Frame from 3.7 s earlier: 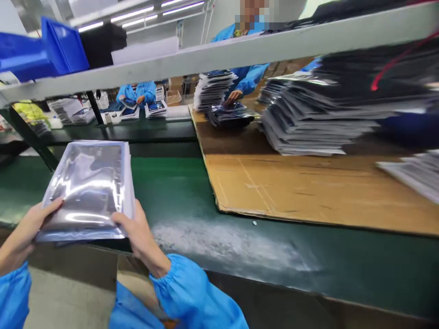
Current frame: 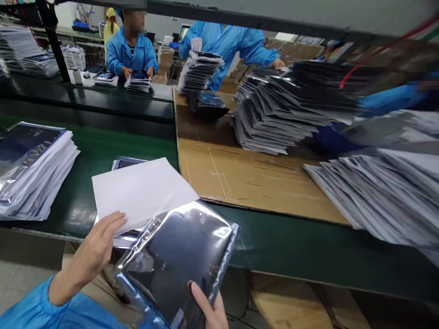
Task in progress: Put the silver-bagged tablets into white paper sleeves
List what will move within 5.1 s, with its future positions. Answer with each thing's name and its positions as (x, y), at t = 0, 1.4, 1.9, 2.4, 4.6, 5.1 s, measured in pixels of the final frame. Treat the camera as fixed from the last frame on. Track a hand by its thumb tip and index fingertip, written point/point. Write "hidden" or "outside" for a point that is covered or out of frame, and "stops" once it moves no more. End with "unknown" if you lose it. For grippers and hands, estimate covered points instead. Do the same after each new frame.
silver-bagged tablet: (180, 262) (173, 258) (133, 311) outside hidden hidden
white paper sleeve: (143, 192) (133, 207) (129, 223) (64, 278) hidden (212, 171)
left hand: (105, 237)/(126, 220) (91, 278)/(99, 280) (56, 307)/(75, 291) outside/(15, 328) unknown
right hand: (193, 282)/(197, 269) (174, 275)/(184, 268) unknown

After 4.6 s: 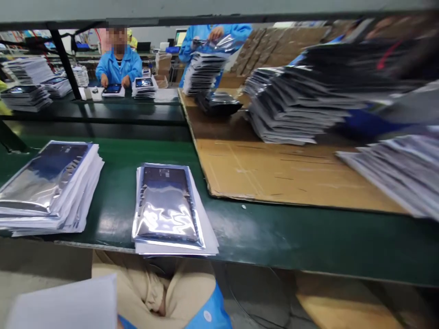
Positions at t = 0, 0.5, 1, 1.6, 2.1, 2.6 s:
white paper sleeve: hidden (256, 167) (244, 170) (244, 170) (244, 170) hidden
silver-bagged tablet: (167, 204) (167, 204) (167, 204) (168, 204) (185, 201) (248, 214)

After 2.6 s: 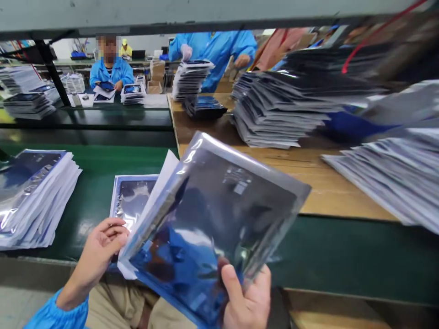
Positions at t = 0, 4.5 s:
white paper sleeve: (151, 206) (70, 306)
left hand: (127, 235)/(123, 224) outside

